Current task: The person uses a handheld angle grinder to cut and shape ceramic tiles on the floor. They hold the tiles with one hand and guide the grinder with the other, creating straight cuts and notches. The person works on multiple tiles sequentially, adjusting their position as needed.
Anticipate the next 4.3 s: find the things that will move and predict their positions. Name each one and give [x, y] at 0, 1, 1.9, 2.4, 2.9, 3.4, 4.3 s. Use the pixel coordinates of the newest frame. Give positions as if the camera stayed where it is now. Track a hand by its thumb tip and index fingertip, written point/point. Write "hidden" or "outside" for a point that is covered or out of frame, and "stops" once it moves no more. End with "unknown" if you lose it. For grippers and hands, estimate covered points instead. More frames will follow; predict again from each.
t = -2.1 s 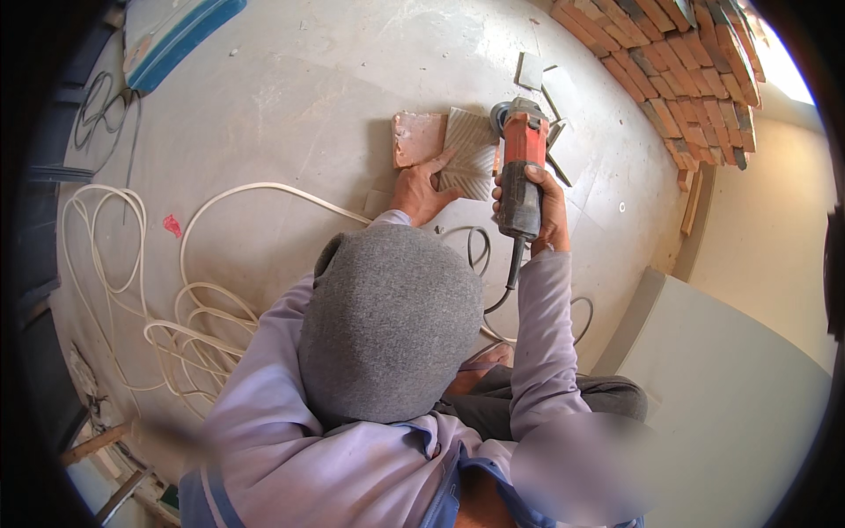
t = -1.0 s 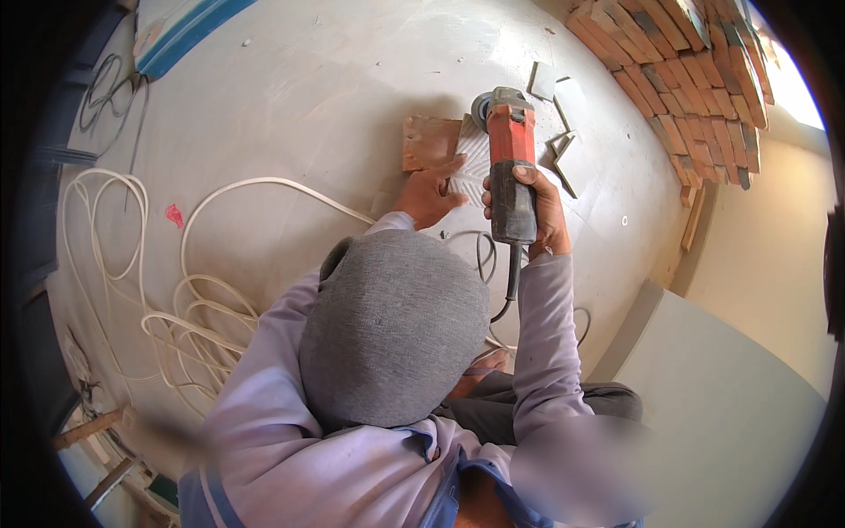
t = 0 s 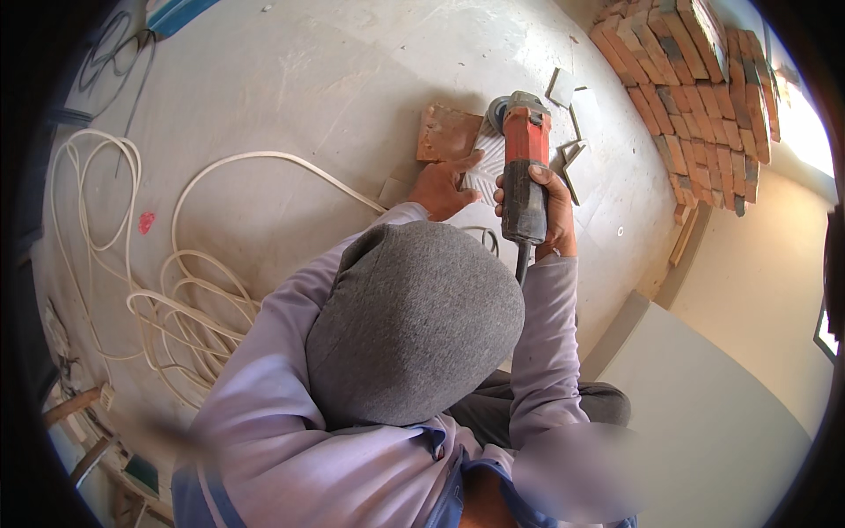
orange and black angle grinder: [526, 160] [529, 162] [539, 168] [602, 221] [631, 264] [572, 222] [547, 186]
gray ceramic tile with ribbed back: [486, 161] [490, 162] [495, 161] [483, 138] [483, 138] [476, 147] [476, 144]
left hand: [475, 197]/[477, 153] [481, 198]/[481, 155] [483, 201]/[477, 158] [445, 152]/[485, 116] [452, 140]/[491, 104] [452, 170]/[474, 112] [463, 177]/[473, 115]
right hand: [534, 169]/[506, 175] [539, 172]/[508, 179] [547, 175]/[524, 177] [596, 241]/[571, 221] [627, 276]/[604, 260] [572, 227]/[551, 221] [550, 183]/[526, 188]

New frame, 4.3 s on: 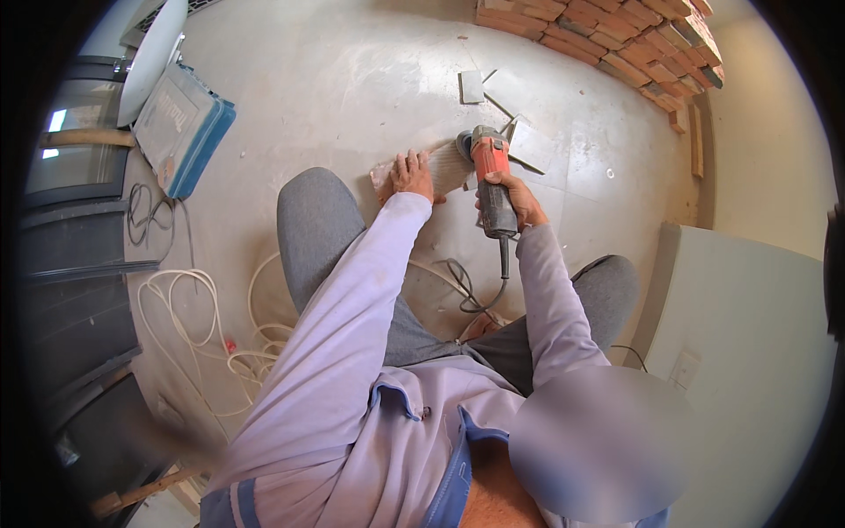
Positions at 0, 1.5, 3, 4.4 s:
orange and black angle grinder: [492, 177] [501, 194] [487, 180] [491, 187]
right hand: [489, 175]/[480, 187] [494, 195]/[487, 205] [478, 183]/[473, 189] [481, 188]/[478, 196]

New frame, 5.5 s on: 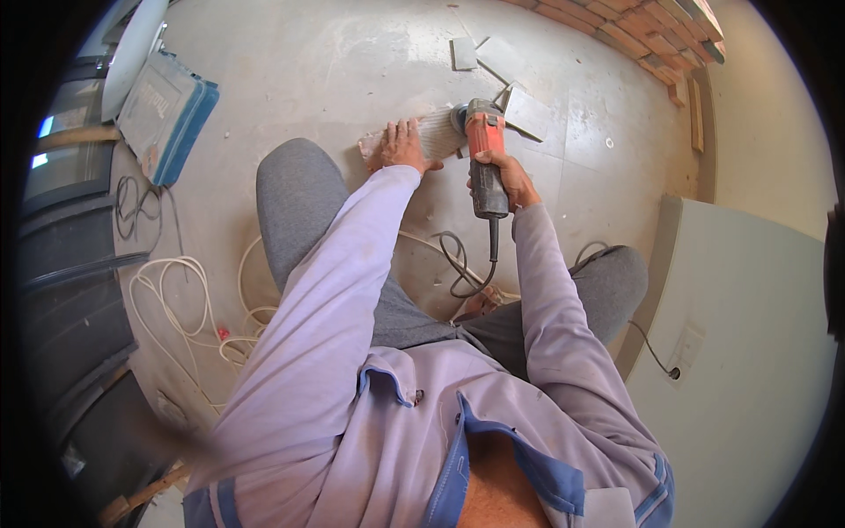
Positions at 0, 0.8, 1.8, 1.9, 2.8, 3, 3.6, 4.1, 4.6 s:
orange and black angle grinder: [487, 153] [489, 157] [491, 162] [491, 162] [499, 168] stops
right hand: [479, 155]/[474, 165] [480, 158]/[475, 169] [481, 162]/[478, 171] [483, 165]/[479, 173] [491, 171]/[485, 177] stops

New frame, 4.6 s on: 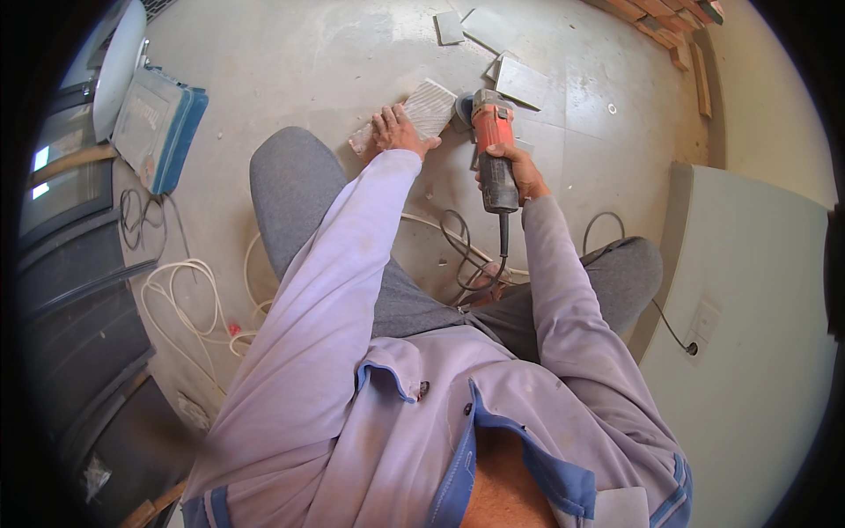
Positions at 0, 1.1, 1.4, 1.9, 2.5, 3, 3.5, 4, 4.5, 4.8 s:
orange and black angle grinder: [495, 147] [475, 123] [475, 124] [483, 130] [499, 134] [467, 117] [448, 116] [449, 118] [454, 119] [462, 118]
gray ceramic tile with ribbed back: [422, 114] [426, 116] [426, 116] [424, 116] [426, 117] [432, 126] [426, 134] [429, 133] [434, 131] [436, 129]
left hand: [437, 143]/[394, 104] [436, 147]/[398, 105] [437, 146]/[399, 105] [436, 145]/[396, 105] [440, 145]/[394, 114] [436, 171]/[418, 127] [437, 166]/[426, 129] [439, 165]/[432, 127] stops
right hand: [490, 148]/[482, 158] [466, 127]/[462, 135] [465, 126]/[462, 134] [473, 132]/[470, 143] [488, 136]/[484, 143] [456, 121]/[456, 125] [435, 122]/[442, 126] [437, 124]/[444, 129] [443, 124]/[450, 130] [449, 123]/[454, 129]

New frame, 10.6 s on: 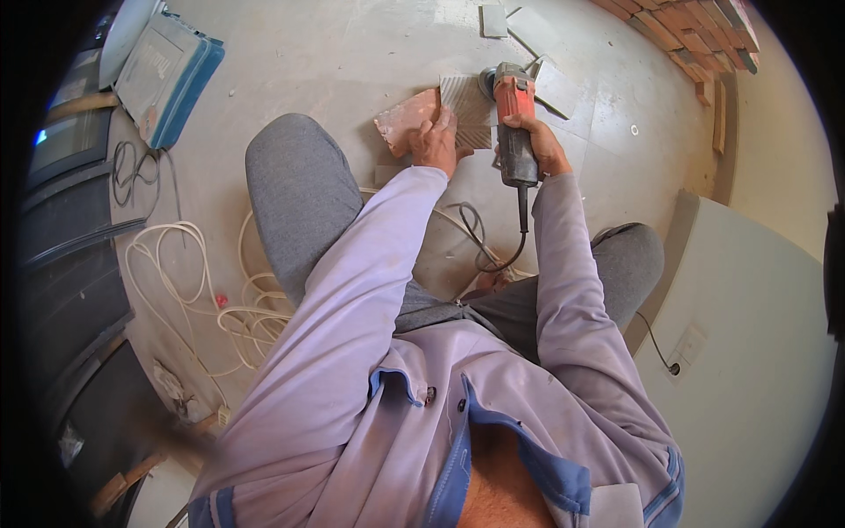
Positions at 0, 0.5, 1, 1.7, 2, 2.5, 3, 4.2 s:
orange and black angle grinder: [516, 119] [559, 117] [603, 106] [530, 163] [527, 162] [527, 148] [528, 134] [531, 138]
gray ceramic tile with ribbed back: [466, 112] [464, 106] [465, 98] [448, 93] [451, 93] [452, 95] stops
left hand: [468, 154]/[454, 116] [485, 141]/[437, 95] [436, 124]/[453, 77] [422, 116]/[444, 78] [427, 115]/[447, 78] [450, 125]/[442, 85] [457, 128]/[444, 88] [459, 127]/[446, 86]
right hand: [509, 118]/[504, 128] [556, 122]/[537, 121] [592, 114]/[592, 104] [522, 175]/[521, 164] [519, 173]/[516, 163] [521, 154]/[516, 150] [521, 136]/[516, 137] [525, 139]/[521, 143]

